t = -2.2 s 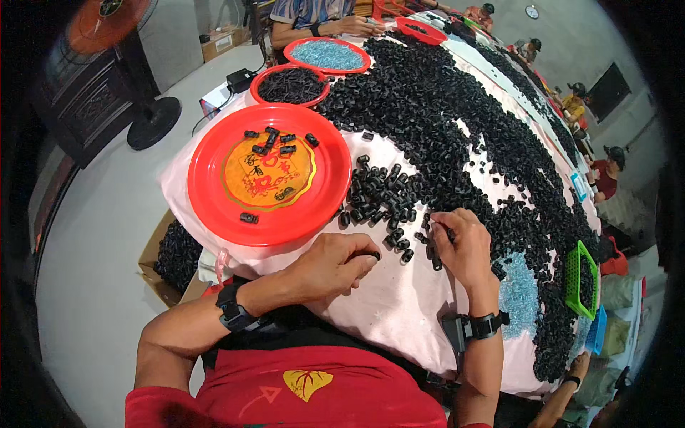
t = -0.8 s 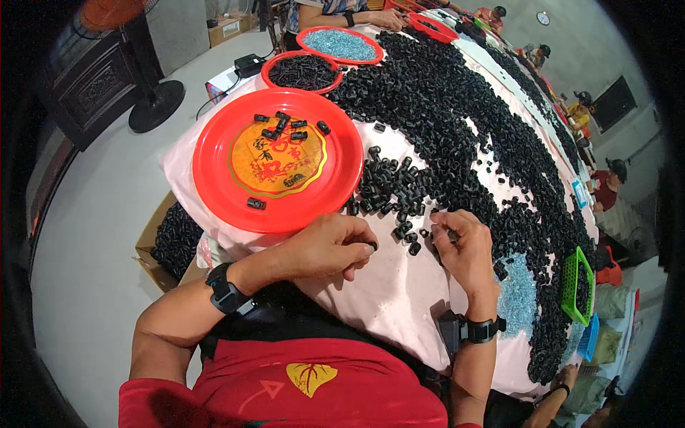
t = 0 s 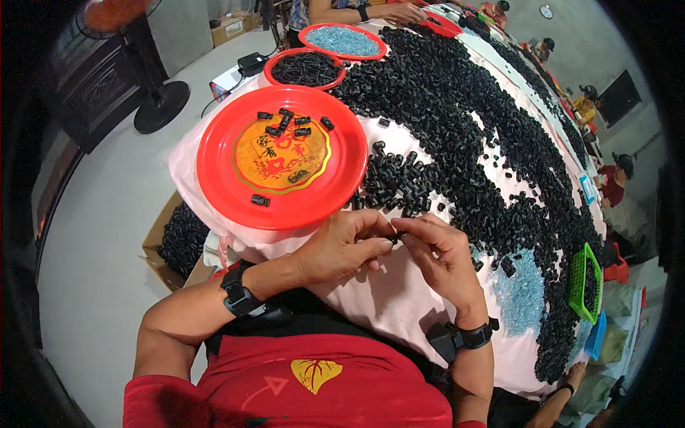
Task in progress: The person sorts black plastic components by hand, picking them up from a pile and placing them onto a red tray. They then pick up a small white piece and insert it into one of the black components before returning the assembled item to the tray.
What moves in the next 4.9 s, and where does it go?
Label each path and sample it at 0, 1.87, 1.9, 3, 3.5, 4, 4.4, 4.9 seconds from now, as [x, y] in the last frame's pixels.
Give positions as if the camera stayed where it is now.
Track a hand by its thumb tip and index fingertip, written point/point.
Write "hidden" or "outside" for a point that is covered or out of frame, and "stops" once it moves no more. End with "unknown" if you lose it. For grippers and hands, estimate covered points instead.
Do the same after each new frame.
left hand: [389, 246]/[394, 238] [380, 247]/[380, 245] [380, 247]/[380, 245] [397, 245]/[406, 239] [396, 243]/[404, 241] [388, 238]/[393, 237] [389, 241]/[394, 240] [391, 242]/[398, 238]
right hand: [406, 239]/[397, 223] [456, 251]/[454, 240] [457, 251]/[454, 239] [415, 239]/[413, 225] [415, 244]/[408, 231] [450, 230]/[448, 223] [427, 235]/[423, 222] [428, 231]/[423, 218]

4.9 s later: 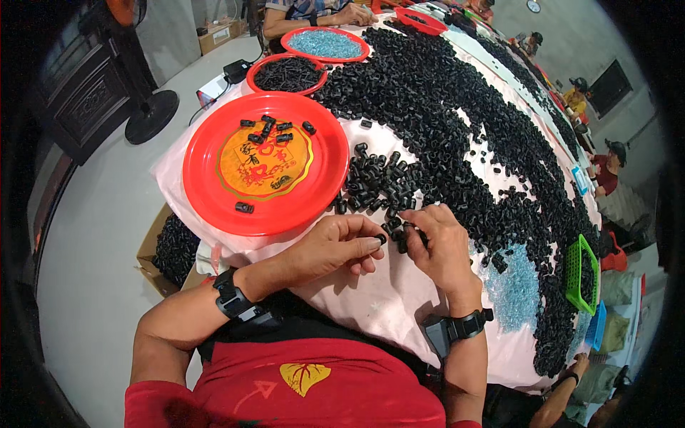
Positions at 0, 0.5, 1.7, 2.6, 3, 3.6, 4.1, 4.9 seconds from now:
black plastic component: [380, 239] [382, 238] [383, 240] [383, 244] [377, 246] [377, 242] [371, 252] [375, 238]
left hand: [376, 243]/[384, 239] [377, 242]/[384, 240] [378, 244]/[383, 243] [379, 249]/[377, 246] [375, 250]/[372, 248] [375, 248]/[377, 247] [369, 254]/[368, 253] [369, 231]/[375, 236]
right hand: [415, 231]/[409, 218] [401, 241]/[392, 225] [396, 240]/[390, 227] [396, 250]/[391, 236] [389, 253]/[387, 240] [390, 249]/[388, 240] [383, 256]/[377, 245] [369, 254]/[379, 221]

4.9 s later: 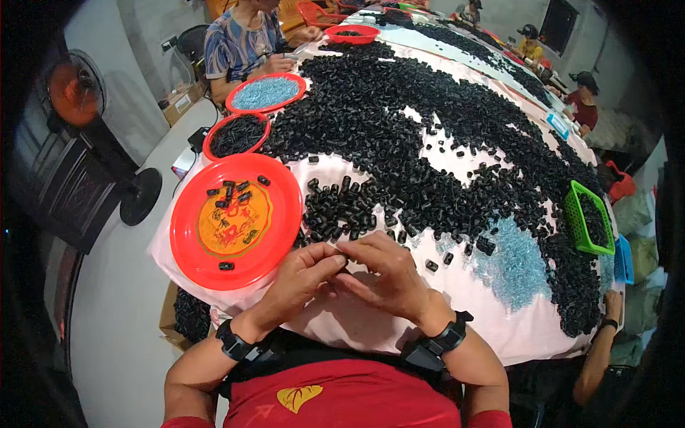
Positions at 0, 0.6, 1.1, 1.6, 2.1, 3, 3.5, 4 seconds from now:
black plastic component: [345, 263] [352, 261] [355, 267] [355, 264] [355, 265] [355, 262] [363, 265] [235, 195]
left hand: [338, 258]/[347, 260] [341, 256]/[359, 263] [342, 263]/[360, 277] [338, 258]/[359, 273] [343, 264]/[358, 273] [341, 260]/[358, 269] [348, 261]/[364, 272] [248, 198]/[274, 205]
right hand: [342, 279]/[340, 247] [347, 274]/[343, 246] [348, 279]/[343, 256] [346, 273]/[344, 247] [349, 277]/[343, 242] [346, 276]/[342, 246] [351, 277]/[350, 252] [417, 225]/[414, 222]

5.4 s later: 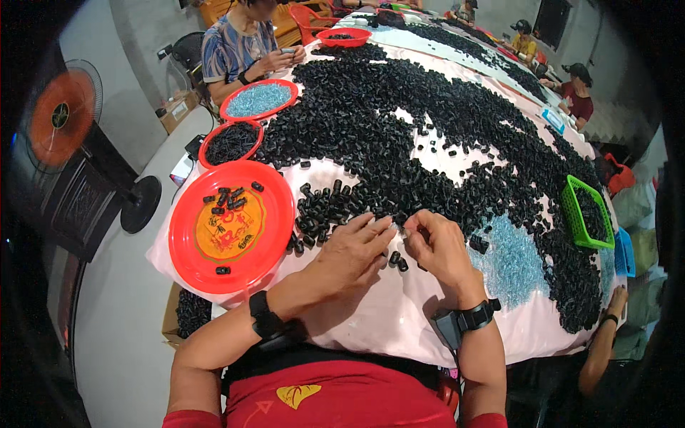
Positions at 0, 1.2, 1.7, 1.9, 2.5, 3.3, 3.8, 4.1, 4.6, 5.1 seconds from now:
black plastic component: hidden hidden hidden hidden hidden [366, 228] [367, 229] [360, 240] [373, 246] [371, 249]
left hand: [379, 261]/[391, 233] [354, 274]/[362, 254] [372, 276]/[380, 241] [357, 259]/[366, 228] [365, 233]/[374, 217] [363, 237]/[367, 223] [356, 223]/[369, 222] [353, 238]/[368, 233] [363, 247]/[376, 240] [362, 249]/[377, 242]
right hand: [413, 233]/[413, 231] [415, 230]/[416, 226] [411, 231]/[414, 225] [412, 231]/[413, 228] [410, 232]/[412, 229] [408, 237]/[407, 233] [404, 238]/[406, 233] [396, 240]/[395, 234] [385, 246]/[382, 237] [385, 251]/[376, 239]

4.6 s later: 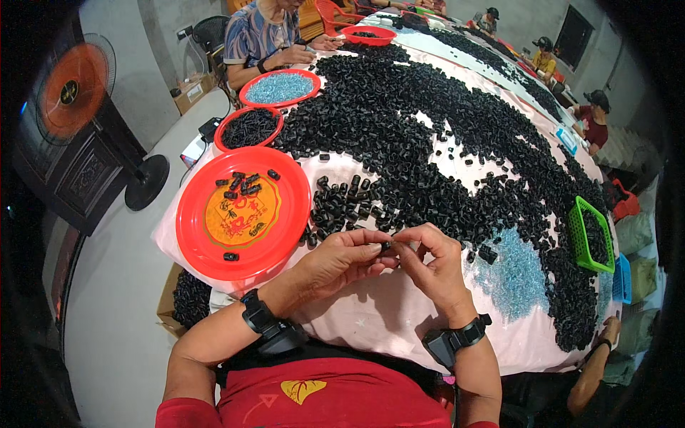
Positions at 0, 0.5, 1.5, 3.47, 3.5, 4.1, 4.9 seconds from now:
black plastic component: [385, 246] [384, 249] [364, 249] [361, 242] [362, 243] stops
left hand: [376, 245]/[388, 240] [375, 248]/[390, 242] [358, 249]/[370, 243] [356, 243]/[369, 239] [356, 243]/[370, 239] [362, 246]/[374, 240] [363, 244]/[368, 238]
right hand: [398, 247]/[396, 237] [397, 252]/[390, 239] [414, 241]/[410, 231] [388, 227]/[388, 217] [390, 228]/[390, 218] [377, 246]/[370, 233] [378, 241]/[369, 230]

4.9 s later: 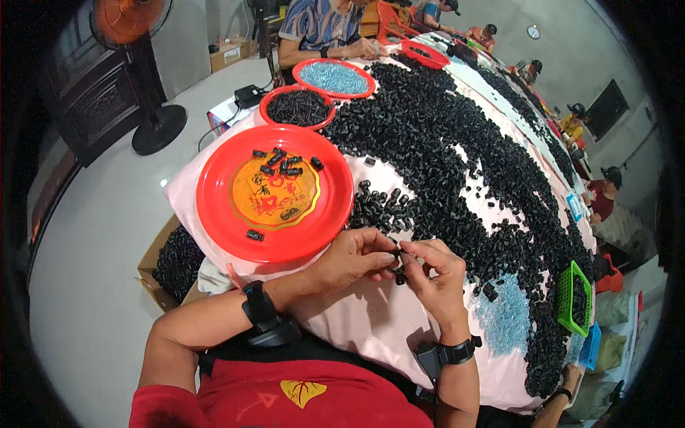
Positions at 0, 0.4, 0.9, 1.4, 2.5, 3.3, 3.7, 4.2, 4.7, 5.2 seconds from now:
black plastic component: [396, 254] [398, 254] [393, 256] [394, 266] [399, 249] [403, 261] [400, 260] [400, 257] [404, 259] [408, 261]
left hand: [392, 256]/[396, 251] [393, 257]/[398, 250] [388, 259]/[397, 252] [389, 265]/[392, 264] [396, 253]/[398, 255] [398, 254]/[408, 266] [392, 258]/[403, 273] [391, 248]/[407, 263] [394, 252]/[400, 258] [399, 256]/[400, 263]
right hand: [408, 257]/[403, 244] [406, 259]/[403, 246] [404, 259]/[400, 249] [402, 268]/[400, 259] [402, 262]/[401, 248] [393, 270]/[396, 243] [393, 271]/[397, 247] [392, 269]/[398, 243] stops

